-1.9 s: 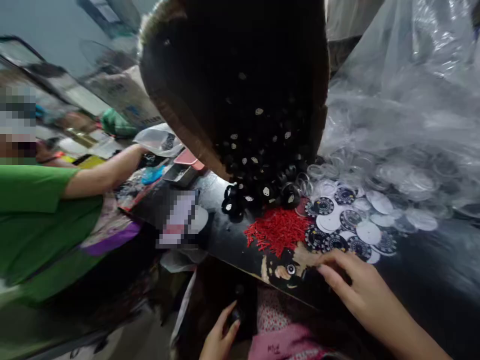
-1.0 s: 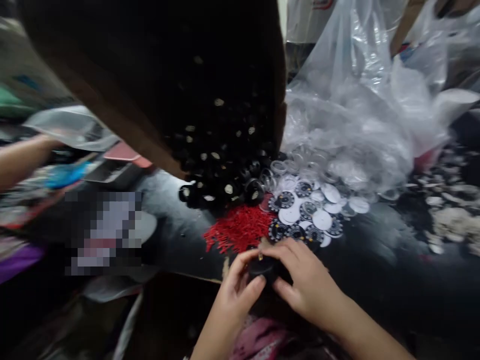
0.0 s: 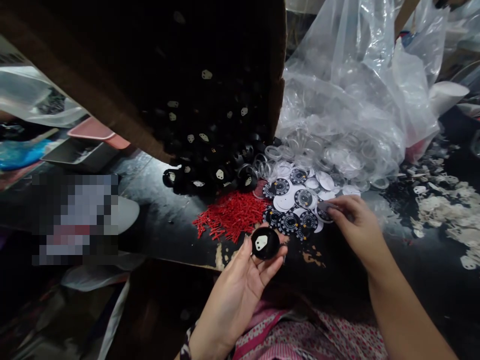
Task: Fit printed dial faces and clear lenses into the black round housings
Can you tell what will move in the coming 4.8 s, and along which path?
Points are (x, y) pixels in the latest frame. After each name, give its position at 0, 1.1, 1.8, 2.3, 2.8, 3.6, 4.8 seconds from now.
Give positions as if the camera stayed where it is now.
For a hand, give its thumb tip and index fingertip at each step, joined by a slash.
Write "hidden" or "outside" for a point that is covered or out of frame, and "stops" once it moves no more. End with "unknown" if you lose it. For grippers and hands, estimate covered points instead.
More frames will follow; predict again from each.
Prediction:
black round housing: (265, 243) (269, 239) (281, 248) (256, 264) (222, 241) (252, 234) (263, 246)
printed dial face: (326, 211) (308, 220) (283, 248) (256, 264) (223, 240) (253, 233) (264, 246)
red gauge needle: hidden hidden hidden hidden hidden (257, 242) (265, 250)
left hand: (249, 235)/(266, 228) (259, 233)/(272, 229) (276, 246)/(281, 234) (255, 263)/(255, 246) (221, 240)/(228, 228) (248, 237)/(246, 221) (263, 248)/(264, 232)
right hand: (330, 208)/(324, 204) (309, 229)/(303, 216) (293, 240)/(291, 245) (269, 255)/(258, 245) (256, 221)/(258, 222) (263, 240)/(261, 246) (274, 253)/(278, 264)

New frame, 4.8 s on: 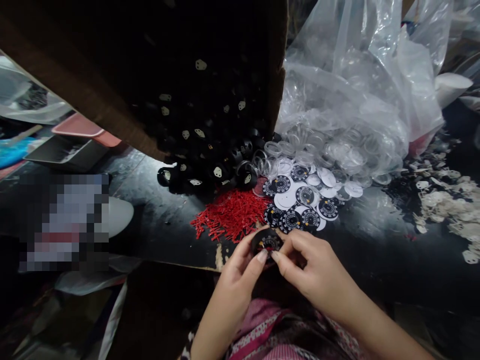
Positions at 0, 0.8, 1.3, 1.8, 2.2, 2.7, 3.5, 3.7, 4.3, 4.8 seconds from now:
black round housing: (266, 246) (277, 235) (277, 236) (276, 240) (292, 258) (273, 260) (183, 323) hidden hidden hidden
black round housing: (165, 176) (165, 176) (165, 176) (165, 176) (165, 176) (165, 176) (165, 176) (165, 176) (163, 181) (261, 247)
printed dial face: (267, 245) (278, 235) (278, 236) (278, 241) (294, 260) (245, 288) (184, 323) hidden hidden hidden
red gauge needle: (269, 250) (278, 236) (279, 237) (278, 243) hidden hidden hidden hidden hidden hidden
clear round lens: hidden hidden (346, 180) (281, 239) (295, 259) (276, 268) (185, 321) hidden hidden hidden
left hand: (266, 248)/(267, 230) (267, 237)/(266, 223) (265, 237)/(266, 222) (265, 236)/(271, 224) (301, 261)/(295, 231) (278, 268)/(275, 243) (195, 320)/(192, 310) (175, 292)/(173, 280) (168, 178)/(159, 165) (246, 233)/(261, 227)
right hand: (279, 253)/(283, 264) (330, 188)/(326, 181) (340, 186)/(338, 187) (297, 238)/(280, 220) (300, 220)/(296, 242) (283, 225)/(284, 250) (267, 248)/(256, 254) (271, 249)/(261, 254) (306, 232)/(301, 218) (298, 222)/(295, 212)

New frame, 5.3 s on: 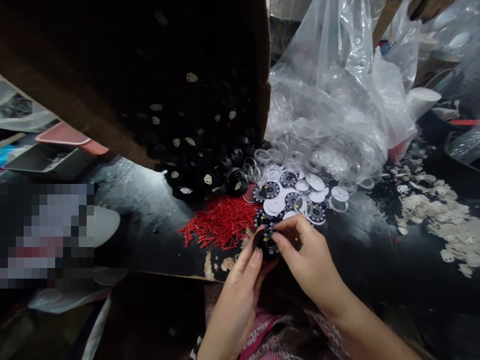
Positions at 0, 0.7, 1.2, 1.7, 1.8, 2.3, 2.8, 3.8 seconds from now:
black round housing: (266, 245) (243, 276) (232, 255) (250, 244) (254, 244) (257, 251) (258, 252) (270, 247)
printed dial face: (269, 242) (245, 274) (231, 253) (250, 243) (255, 243) hidden hidden (270, 247)
red gauge needle: hidden hidden (249, 245) (255, 252) (258, 251) hidden hidden (269, 246)
left hand: (259, 246)/(263, 232) (245, 279)/(244, 259) (229, 255)/(233, 243) (246, 247)/(241, 231) (254, 247)/(251, 232) (261, 256)/(258, 242) (260, 259)/(260, 242) (257, 243)/(272, 240)
right hand: (279, 235)/(278, 233) (266, 265)/(258, 261) (252, 243)/(252, 246) (263, 250)/(261, 256) (265, 249)/(263, 256) (271, 255)/(273, 268) (269, 259)/(276, 275) (307, 207)/(302, 196)

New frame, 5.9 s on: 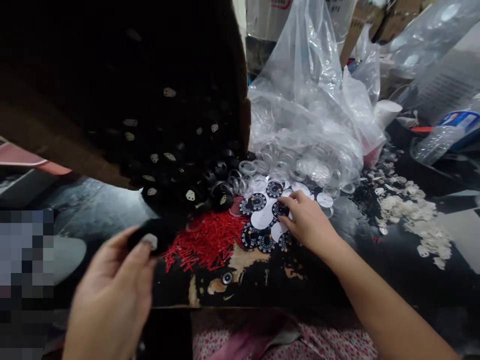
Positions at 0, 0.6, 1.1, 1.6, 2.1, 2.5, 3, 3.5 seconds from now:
black round housing: (148, 240) (246, 267) (239, 267) (250, 264) (245, 279) (197, 292) (204, 272) (231, 266)
printed dial face: (281, 210) (273, 239) (280, 240) (250, 263) (247, 279) (201, 289) (208, 269) (234, 263)
left hand: (157, 245)/(156, 235) (224, 259)/(243, 247) (228, 265)/(244, 246) (240, 267)/(245, 247) (248, 284)/(248, 260) (196, 291)/(199, 275) (204, 270)/(211, 255) (235, 270)/(233, 252)
right hand: (283, 217)/(280, 202) (281, 229)/(275, 230) (282, 230)/(279, 231) (265, 253)/(261, 251) (256, 271)/(257, 263) (233, 253)/(235, 254) (236, 260)/(241, 259) (244, 268)/(245, 276)

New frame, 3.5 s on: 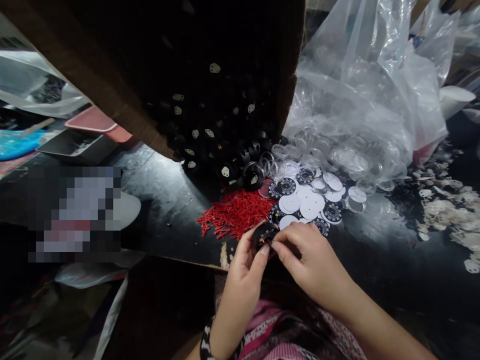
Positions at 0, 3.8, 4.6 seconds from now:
black round housing: (265, 238) (312, 268) (207, 309)
printed dial face: (265, 237) hidden (209, 307)
left hand: (267, 243)/(265, 227) (325, 269)/(316, 239) (207, 297)/(215, 288)
right hand: (275, 243)/(277, 250) (323, 261)/(307, 245) (278, 240)/(277, 251)

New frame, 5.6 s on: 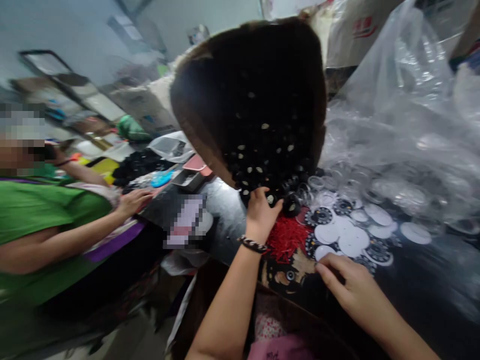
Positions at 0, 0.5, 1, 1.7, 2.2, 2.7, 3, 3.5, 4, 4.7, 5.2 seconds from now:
black round housing: (269, 200) (312, 260) (310, 281) (303, 263) (318, 273) (278, 285) (259, 274) (281, 268) (301, 261) (313, 268) (271, 257)
printed dial face: hidden hidden (350, 239) (331, 273) (320, 274) (280, 284) (259, 273) (281, 267) (302, 260) (315, 267) (272, 256)
red gauge needle: hidden hidden hidden hidden hidden hidden hidden (300, 265) (306, 272) (316, 272) hidden
left hand: (279, 201)/(270, 190) (306, 265)/(304, 239) (307, 280)/(307, 264) (292, 257)/(299, 243) (311, 274)/(313, 257) (279, 286)/(278, 272) (258, 272)/(259, 264) (281, 267)/(283, 252) (296, 263)/(292, 245) (317, 273)/(315, 258) (272, 256)/(272, 246)
right hand: (319, 264)/(318, 277) (319, 264)/(317, 253) (352, 250)/(350, 232) (333, 266)/(326, 260) (326, 267)/(328, 264) (298, 273)/(293, 274) (284, 259)/(284, 260) (301, 269)/(301, 266) (316, 274)/(315, 281) (326, 274)/(326, 283) outside

